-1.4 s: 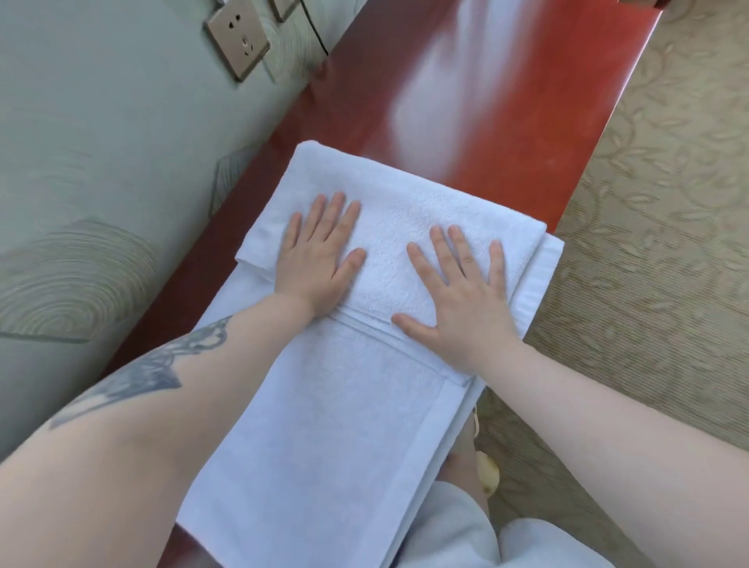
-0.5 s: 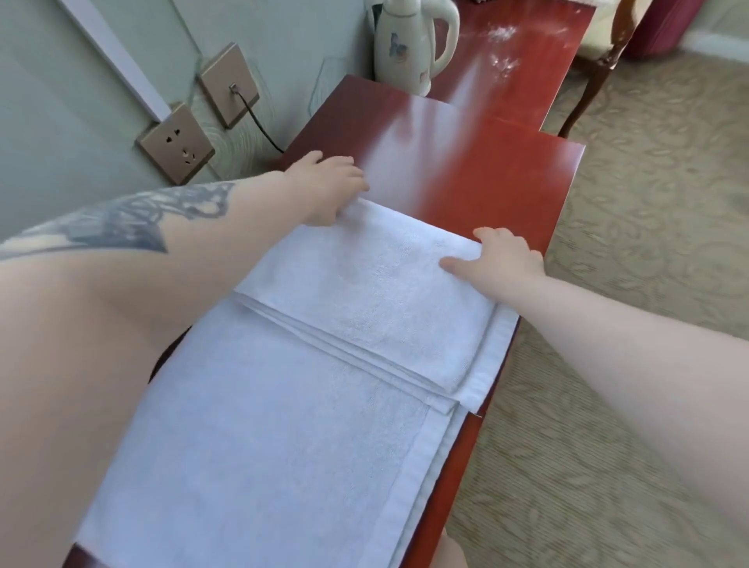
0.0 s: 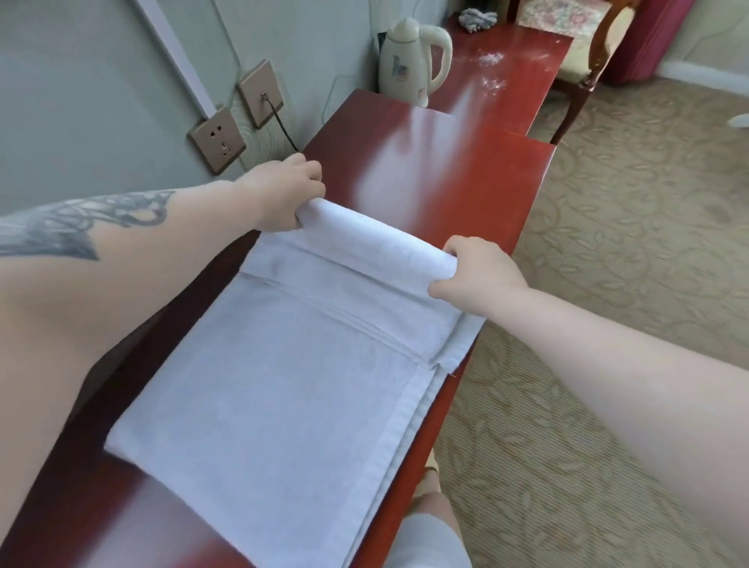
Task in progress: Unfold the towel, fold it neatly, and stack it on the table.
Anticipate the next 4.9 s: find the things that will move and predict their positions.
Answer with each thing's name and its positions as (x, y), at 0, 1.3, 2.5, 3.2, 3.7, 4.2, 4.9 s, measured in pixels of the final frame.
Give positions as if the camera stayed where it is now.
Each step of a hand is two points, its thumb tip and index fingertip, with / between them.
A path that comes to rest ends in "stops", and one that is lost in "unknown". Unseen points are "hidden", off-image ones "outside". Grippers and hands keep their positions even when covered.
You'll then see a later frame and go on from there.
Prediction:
white towel: (310, 357) (248, 460) (270, 482) (281, 467) (298, 441) (284, 437) (259, 427)
left hand: (301, 216)/(311, 201) (110, 465)/(150, 425) (265, 473)/(251, 394) (268, 522)/(200, 510) (113, 518)/(119, 533) outside (194, 430)/(156, 425)
right hand: (433, 283)/(441, 259) outside outside/(277, 518) (320, 437)/(289, 389) (280, 302)/(300, 307) (253, 303)/(286, 286) (262, 319)/(256, 290)

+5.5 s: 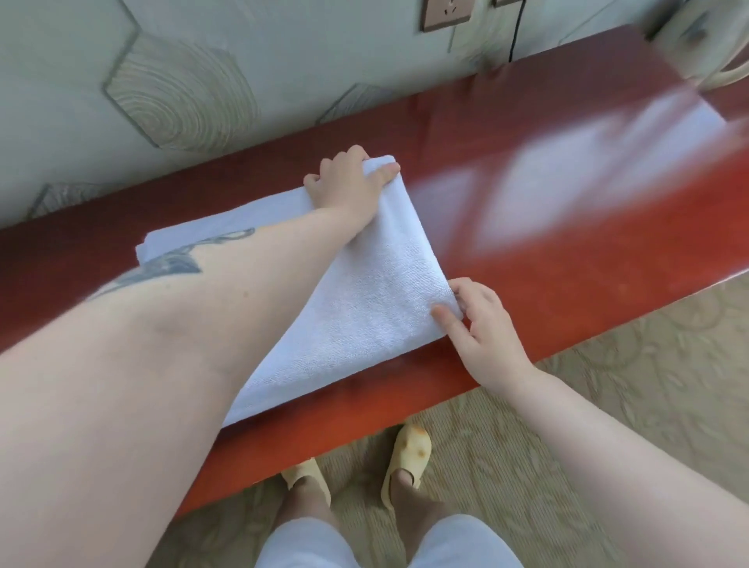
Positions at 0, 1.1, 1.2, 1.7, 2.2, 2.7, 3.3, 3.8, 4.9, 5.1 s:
white towel: (322, 287) (300, 299) (301, 304) (294, 303) (289, 292) (294, 294) (290, 300) (312, 331) (373, 500) outside
left hand: (391, 161)/(369, 169) (207, 290)/(170, 264) (177, 296)/(140, 275) (221, 262)/(191, 238) (261, 290)/(237, 253) (192, 328)/(158, 300) (257, 362)/(229, 322) (219, 429)/(196, 443) (319, 517)/(323, 471) outside
right hand: (436, 304)/(433, 297) (350, 315)/(352, 260) (351, 312)/(353, 258) (298, 225)/(306, 191) (254, 327)/(244, 267) (367, 261)/(367, 217) (380, 316)/(372, 268) (438, 329)/(458, 323) (419, 477)/(420, 472) outside

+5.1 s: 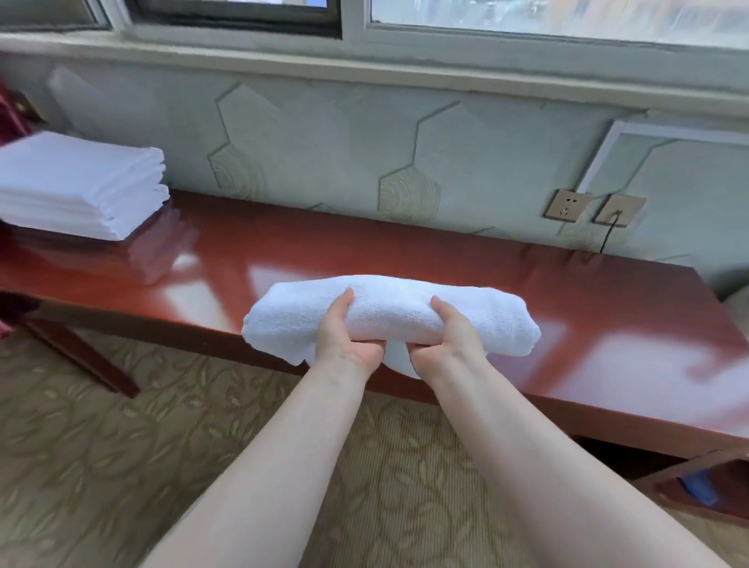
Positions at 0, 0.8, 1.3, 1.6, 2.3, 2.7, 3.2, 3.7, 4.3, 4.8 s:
white towel: (390, 314) (16, 207) (10, 114) (22, 97) (72, 158) (69, 159) (72, 162) (74, 168) (127, 189) (111, 181)
left hand: (368, 290)/(369, 301) outside outside outside outside/(19, 140) outside outside (17, 135)/(27, 119) (73, 135)/(85, 130) (32, 122)/(43, 114)
right hand: (420, 293)/(425, 304) outside outside outside (35, 148)/(65, 154) (41, 164)/(67, 164) (76, 158)/(82, 163) (45, 140)/(54, 127) (105, 144)/(129, 143) (109, 141)/(132, 134)

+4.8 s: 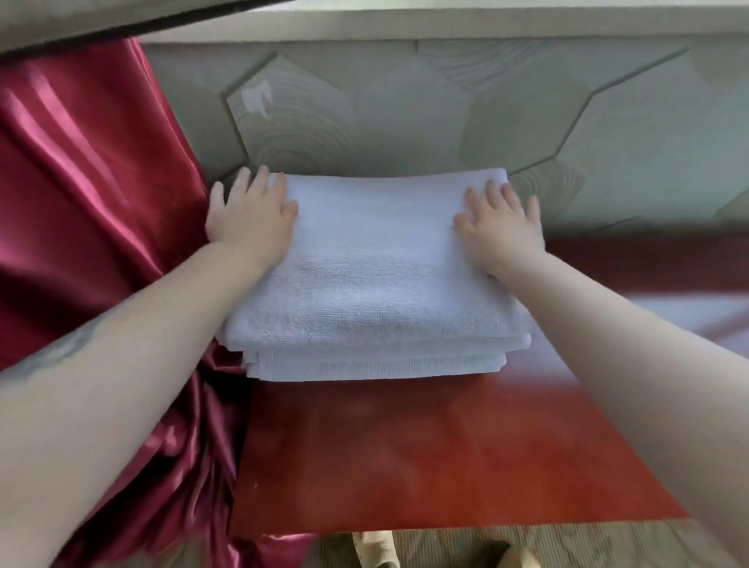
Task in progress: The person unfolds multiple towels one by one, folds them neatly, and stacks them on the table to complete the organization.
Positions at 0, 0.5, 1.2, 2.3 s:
white towel: (377, 258) (382, 248) (381, 236) (381, 236)
left hand: (292, 195)/(281, 170) (246, 298)/(227, 287) (242, 324)/(265, 323) (220, 305)/(249, 292)
right hand: (466, 209)/(474, 182) (534, 279)/(516, 283) (506, 310)/(479, 322) (536, 288)/(501, 279)

